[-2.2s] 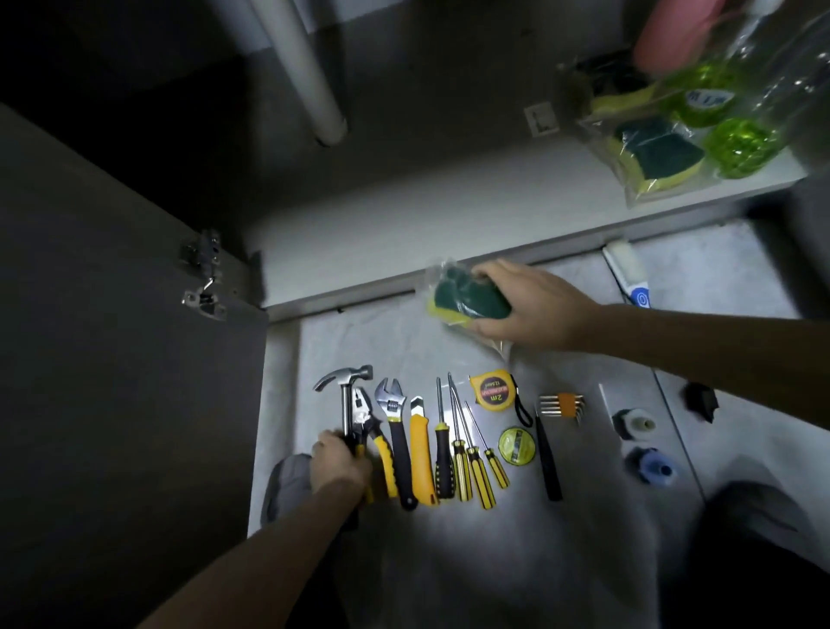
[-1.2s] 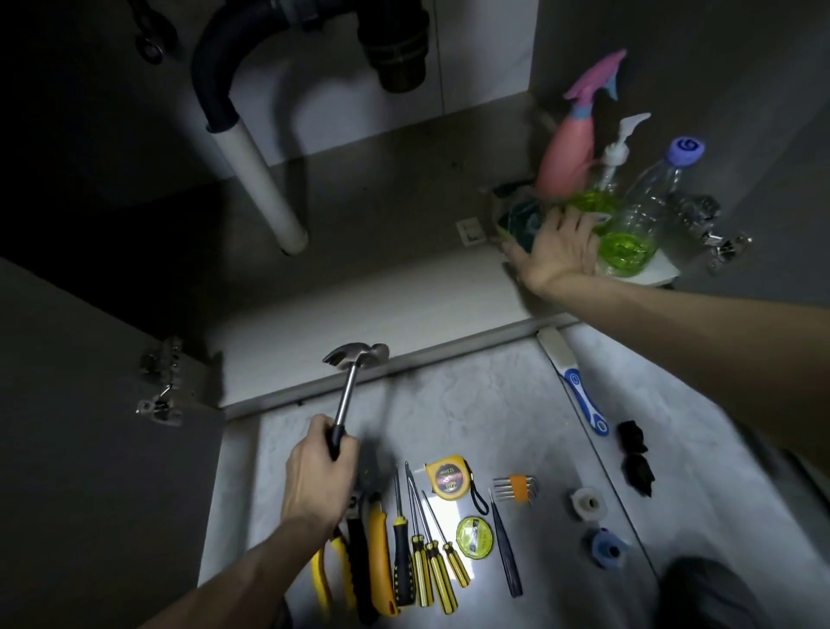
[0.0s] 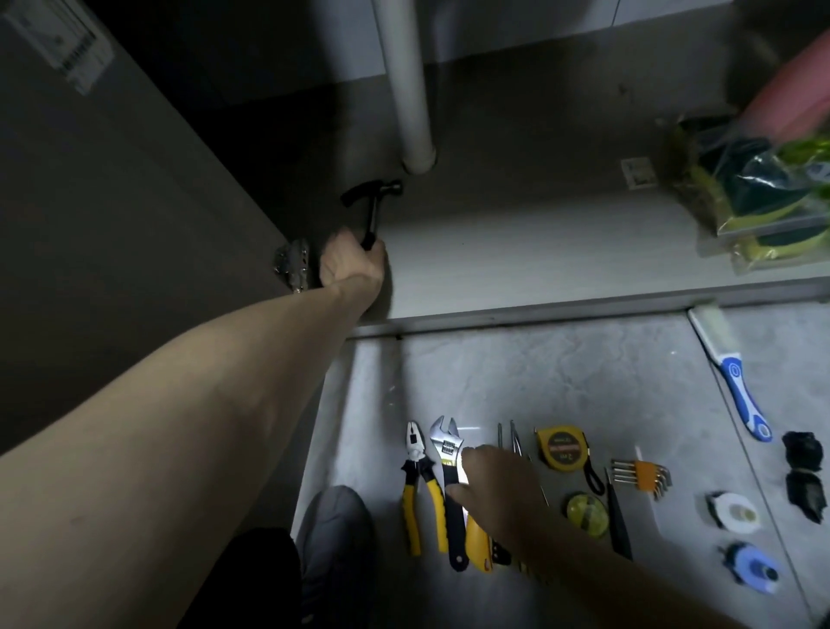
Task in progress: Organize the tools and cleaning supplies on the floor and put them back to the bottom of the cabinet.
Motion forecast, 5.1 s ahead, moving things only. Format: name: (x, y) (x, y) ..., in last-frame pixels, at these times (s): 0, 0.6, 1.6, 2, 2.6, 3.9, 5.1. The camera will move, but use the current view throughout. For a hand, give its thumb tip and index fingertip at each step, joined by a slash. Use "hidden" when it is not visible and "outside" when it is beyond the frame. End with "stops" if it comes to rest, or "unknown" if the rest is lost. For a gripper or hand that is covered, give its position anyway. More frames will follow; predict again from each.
yellow-handled pliers: (419, 476) (419, 476) (404, 294) (412, 234) (402, 238) (393, 236) (393, 236)
adjustable wrench: (453, 492) (454, 491) (493, 241) (501, 251) (456, 254) (443, 234) (443, 234)
yellow utility knife: (479, 534) (479, 534) (479, 534) (479, 534) (479, 534) (483, 527) (411, 242)
black-handled screwdriver: (501, 547) (501, 547) (501, 547) (501, 547) (501, 547) (506, 514) (466, 267)
left hand: (375, 239)/(351, 243) (393, 454)/(392, 454) (417, 317)/(395, 316) (425, 240)/(393, 246) (417, 242)/(376, 238) (490, 508)/(472, 518) (418, 249)/(413, 260)
right hand: (447, 478)/(468, 477) (433, 481)/(465, 472) (503, 244)/(501, 258) (501, 257)/(500, 255) (441, 264)/(453, 251) (512, 499)/(522, 510) (454, 250)/(470, 254)

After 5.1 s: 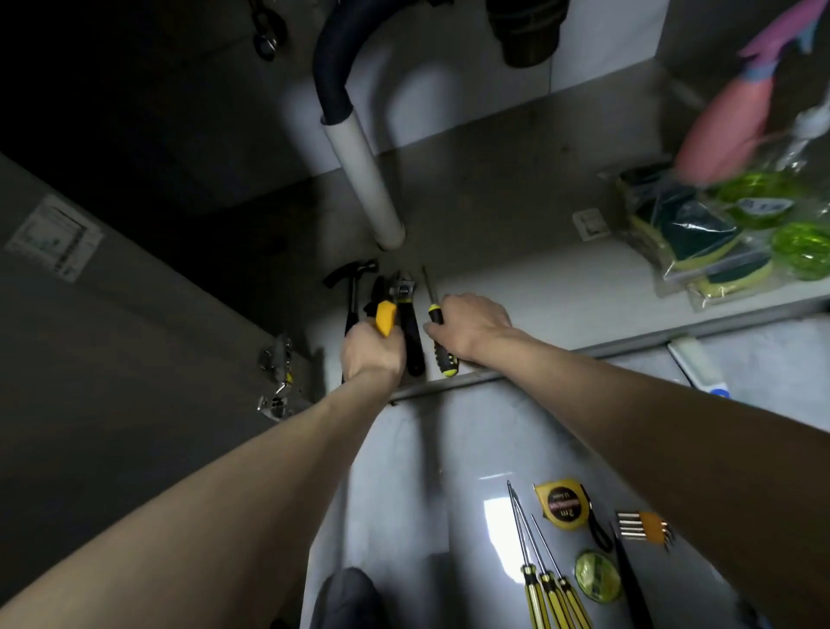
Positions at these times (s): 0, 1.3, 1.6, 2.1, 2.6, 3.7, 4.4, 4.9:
yellow utility knife: (385, 320) (426, 330) (438, 322) (428, 317) stops
black-handled screwdriver: (440, 335) (463, 314) (463, 322) (464, 326) (461, 333) stops
yellow-handled screwdriver: (530, 577) (530, 577) (530, 577) (530, 577) (530, 577) (487, 474) (491, 325) (480, 327)
yellow-handled screwdriver: (549, 585) (549, 585) (549, 585) (549, 585) (549, 585) (523, 536) (539, 299) (503, 303)
left hand: (393, 325)/(391, 335) (428, 316)/(415, 320) (444, 306)/(422, 313) (427, 310)/(412, 315) (489, 551)/(482, 558) (495, 494)/(481, 501) (503, 320)/(479, 312) (437, 318)/(434, 323)
right hand: (427, 320)/(444, 321) (456, 320)/(481, 330) (461, 327)/(482, 337) (465, 339)/(491, 344) (559, 574)/(572, 583) (536, 599)/(560, 612) (541, 330)/(555, 332) (502, 331)/(518, 337)

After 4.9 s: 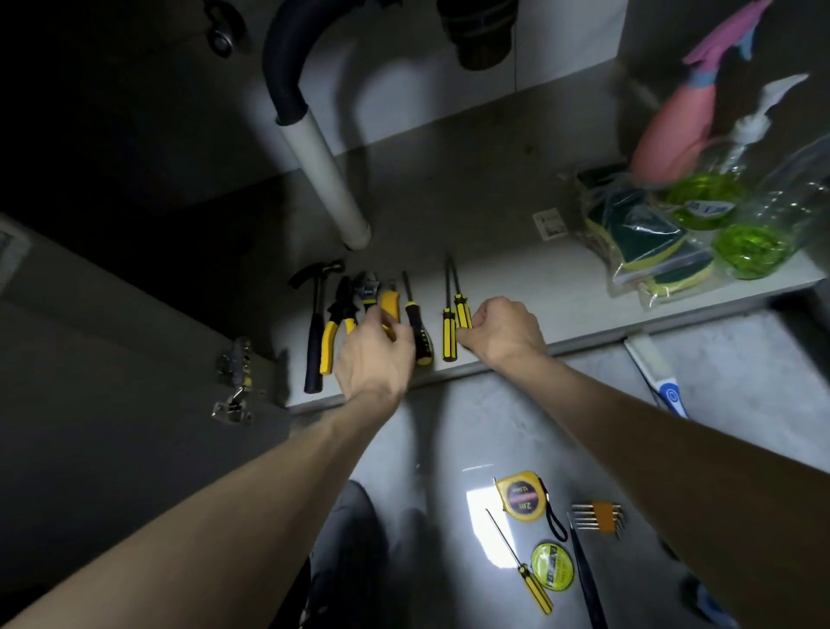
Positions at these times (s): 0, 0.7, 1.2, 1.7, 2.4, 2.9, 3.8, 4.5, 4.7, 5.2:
yellow-handled screwdriver: (460, 303) (445, 314) (452, 324) stops
small yellow-handled screwdriver: (525, 572) (525, 572) (525, 572) (525, 575) (514, 399) (486, 315) (470, 323) stops
black tweezers: (586, 578) (586, 578) (586, 578) (587, 576) (587, 441) (531, 306) (481, 312) (482, 320) stops
yellow tape measure: (523, 497) (523, 497) (523, 497) (523, 497) (523, 497) (523, 497) (523, 497) (528, 497) (527, 496) (511, 445)
yellow-labelled electrical tape roll: (552, 565) (552, 565) (552, 565) (552, 565) (552, 565) (552, 565) (552, 565) (552, 565) (551, 563) (554, 518)
left hand: (394, 320)/(393, 325) (398, 394)/(397, 396) (453, 482)/(446, 488) (512, 555)/(495, 555) (504, 364)/(496, 384) (481, 287)/(467, 285) (411, 308)/(410, 321) (542, 528)/(533, 469) (536, 517)/(530, 471) (529, 475)/(510, 414)
right hand: (461, 331)/(476, 337) (450, 339)/(464, 346) (519, 398)/(517, 414) (582, 587)/(606, 588) (580, 474)/(588, 461) (540, 311)/(530, 309) (488, 310)/(489, 313) (581, 497)/(581, 512) (569, 572)/(569, 535) (547, 547)/(560, 512)

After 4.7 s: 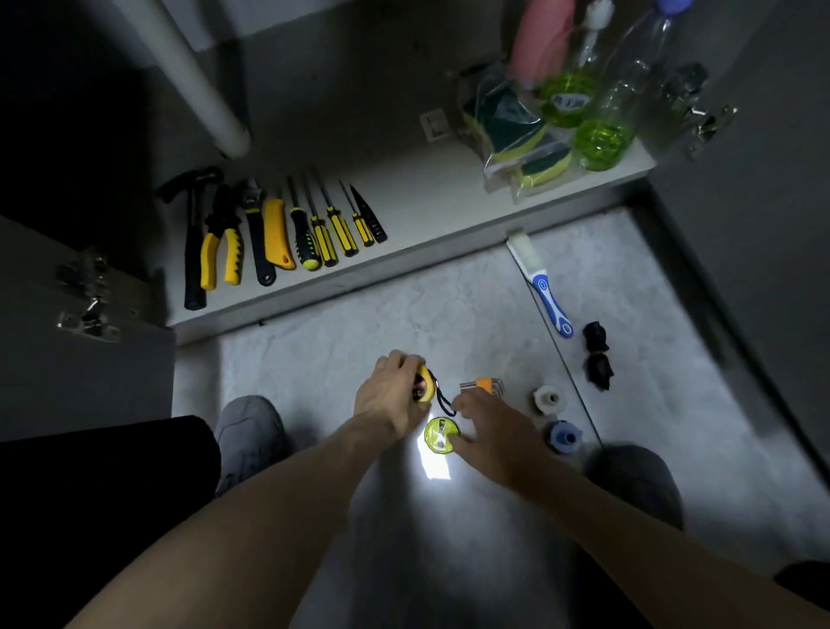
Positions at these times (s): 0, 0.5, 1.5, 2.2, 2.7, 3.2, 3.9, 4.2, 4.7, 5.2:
yellow tape measure: (421, 384) (394, 330) (356, 151) (345, 151) stops
yellow-labelled electrical tape roll: (441, 434) (439, 394) (413, 202) (382, 198) (382, 183) (372, 173) stops
hex key set in orange holder: (484, 386) (484, 386) (484, 386) (484, 386) (484, 386) (470, 374) (410, 193) (398, 211) (390, 209) (390, 209)
left hand: (427, 400)/(423, 362) (407, 351)/(392, 303) (366, 163)/(353, 141) (335, 156)/(343, 132) (382, 193)/(387, 177) (387, 213)/(386, 204) (380, 233)/(388, 221) (339, 204)/(351, 197) (360, 218)/(368, 210) (352, 213)/(363, 210)
right hand: (452, 436)/(454, 408) (430, 414)/(443, 387) (404, 219)/(408, 184) (380, 211)/(384, 181) (465, 352)/(452, 341) (458, 373)/(465, 371) (400, 188)/(414, 181) (390, 208)/(405, 208) (373, 232)/(382, 222) (370, 228)/(383, 227)

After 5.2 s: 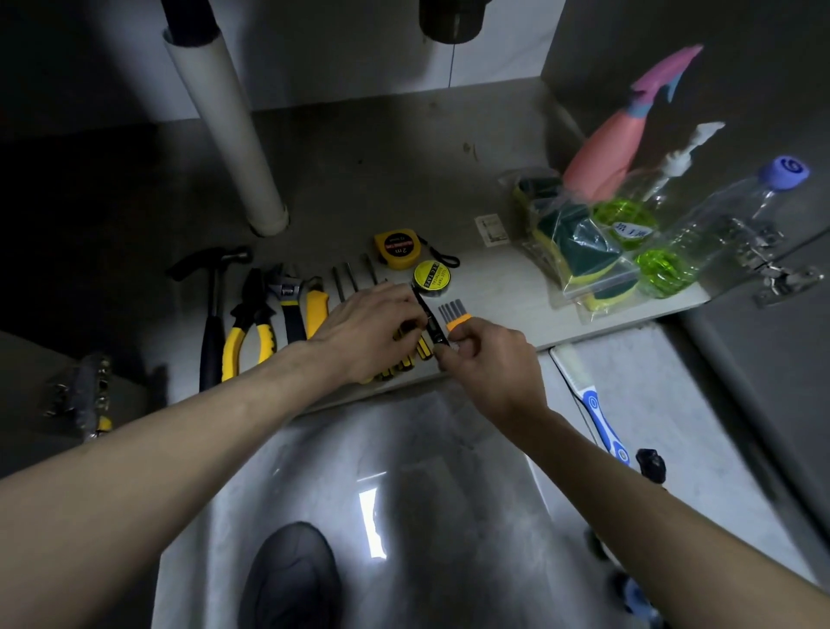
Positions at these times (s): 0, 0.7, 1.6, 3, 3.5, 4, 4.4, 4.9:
white round plastic fitting: (615, 543) (615, 543) (615, 546) (512, 267) (484, 278) stops
blue round plastic fitting: (638, 598) hidden (662, 595) (498, 320) stops
blue and white brush: (590, 401) (590, 401) (590, 401) (590, 401) (596, 419) (621, 411) (685, 381) (560, 292)
black rolled bundle: (651, 467) (651, 467) (651, 467) (651, 467) (658, 479) (689, 439) (676, 405) (600, 319)
left hand: (421, 325)/(428, 320) (590, 431)/(621, 414) (611, 563)/(626, 540) (531, 269)/(527, 264) (592, 426)/(617, 428) (626, 408)/(630, 417) (666, 356)/(674, 365) (565, 279)/(565, 282)
right hand: (439, 344)/(450, 341) (617, 539)/(633, 527) (635, 594)/(644, 576) (542, 352)/(547, 351) (649, 500)/(658, 498) (671, 441)/(678, 451) (672, 414)/(668, 422) (582, 351)/(593, 330)

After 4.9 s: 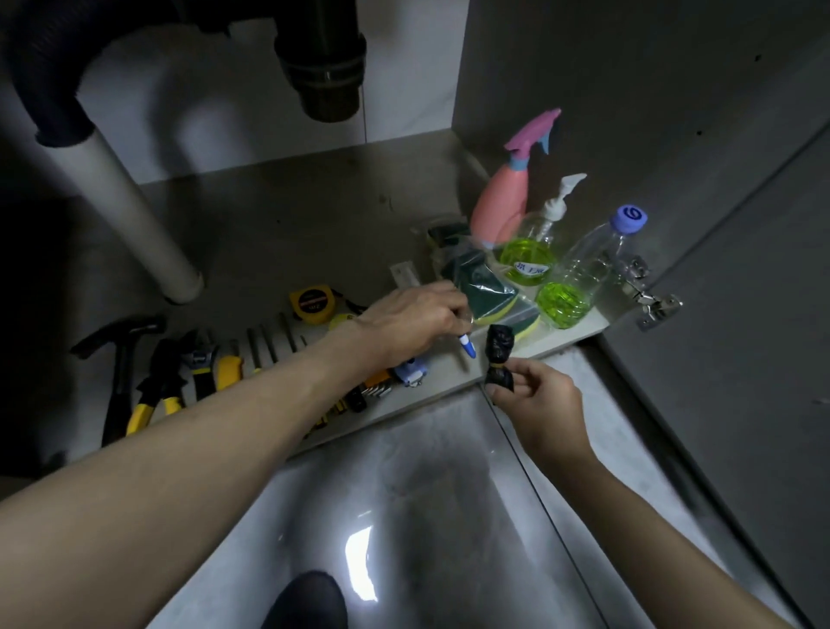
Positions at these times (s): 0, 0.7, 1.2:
blue and white brush: (460, 336) (434, 338) (433, 332)
black rolled bundle: (499, 358) (458, 349) (453, 343)
left hand: (455, 328)/(464, 326) (409, 305)/(442, 299) (431, 277)/(421, 271)
right hand: (487, 390)/(492, 370) (461, 371)/(466, 363) (440, 380)/(453, 383)

